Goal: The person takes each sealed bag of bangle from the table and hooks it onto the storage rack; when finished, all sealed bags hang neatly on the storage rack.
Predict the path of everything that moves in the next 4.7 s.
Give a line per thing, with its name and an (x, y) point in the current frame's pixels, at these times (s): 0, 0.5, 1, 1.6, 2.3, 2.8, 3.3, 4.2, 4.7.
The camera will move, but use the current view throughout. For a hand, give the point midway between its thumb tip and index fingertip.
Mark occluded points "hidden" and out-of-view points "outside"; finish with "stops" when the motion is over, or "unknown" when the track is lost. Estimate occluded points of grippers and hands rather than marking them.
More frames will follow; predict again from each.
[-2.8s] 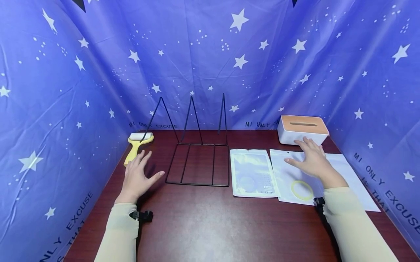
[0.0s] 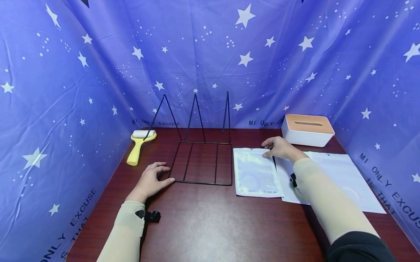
sealed bag with clear bangle: (256, 172) (255, 171) (254, 170) (256, 164) (255, 160) (256, 162) (255, 160) (223, 167) (210, 168)
right hand: (266, 151) (265, 153) (267, 152) (270, 142) (275, 137) (278, 142) (281, 145) (251, 148) (236, 149)

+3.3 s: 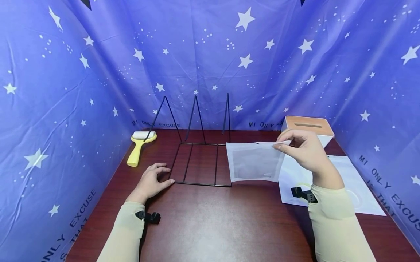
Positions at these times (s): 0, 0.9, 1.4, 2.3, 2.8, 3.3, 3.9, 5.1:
sealed bag with clear bangle: (255, 162) (223, 168) (210, 169) (194, 165) (187, 164) (182, 165) (172, 163) (159, 161)
left hand: (174, 176) (174, 176) (173, 176) (156, 165) (163, 173) (162, 174) (153, 170) (140, 169)
right hand: (281, 146) (251, 149) (236, 150) (218, 147) (209, 147) (202, 147) (195, 146) (184, 148)

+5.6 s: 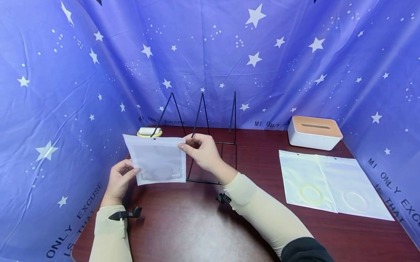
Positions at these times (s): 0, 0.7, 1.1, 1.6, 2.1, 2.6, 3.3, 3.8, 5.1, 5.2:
sealed bag with clear bangle: (158, 160) (155, 156) (157, 155) (160, 151) (162, 144) (165, 136) (168, 128) (172, 124) stops
left hand: (140, 169) (137, 167) (138, 164) (142, 160) (145, 152) (147, 143) (150, 134) (154, 130) stops
right hand: (183, 145) (179, 143) (180, 141) (181, 138) (183, 131) (186, 125) (189, 115) (191, 109) (194, 114) (196, 115)

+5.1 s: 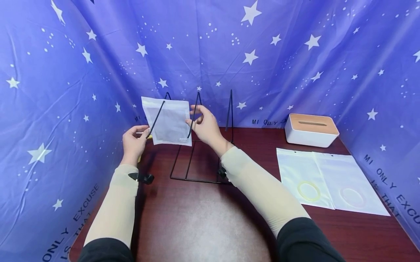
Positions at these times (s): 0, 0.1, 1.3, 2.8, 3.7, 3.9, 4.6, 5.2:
left hand: (150, 128) (149, 128) (164, 154) (177, 172) stops
right hand: (190, 113) (193, 114) (237, 137) (291, 125) (311, 134) (312, 138) (309, 150) (307, 157)

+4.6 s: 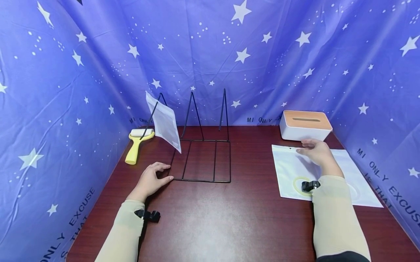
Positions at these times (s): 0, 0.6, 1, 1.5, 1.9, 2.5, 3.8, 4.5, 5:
sealed bag with yellow bangle: (297, 171) (297, 171) (297, 171) (295, 172) (287, 173) (285, 174) (286, 174) (280, 170) (274, 164)
right hand: (303, 146) (301, 153) (299, 156) (294, 156) (287, 156) (291, 152) (294, 153) (291, 146) (291, 139)

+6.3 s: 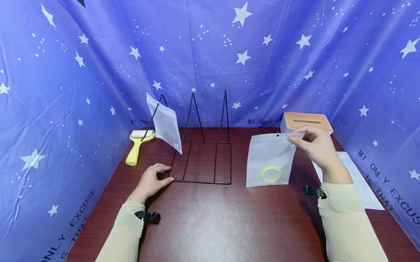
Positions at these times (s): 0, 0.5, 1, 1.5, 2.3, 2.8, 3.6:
sealed bag with yellow bangle: (271, 159) (267, 153) (264, 153) (259, 154) (249, 156) (237, 157) (224, 157)
right hand: (296, 137) (296, 138) (296, 138) (292, 137) (284, 137) (269, 139) (253, 137)

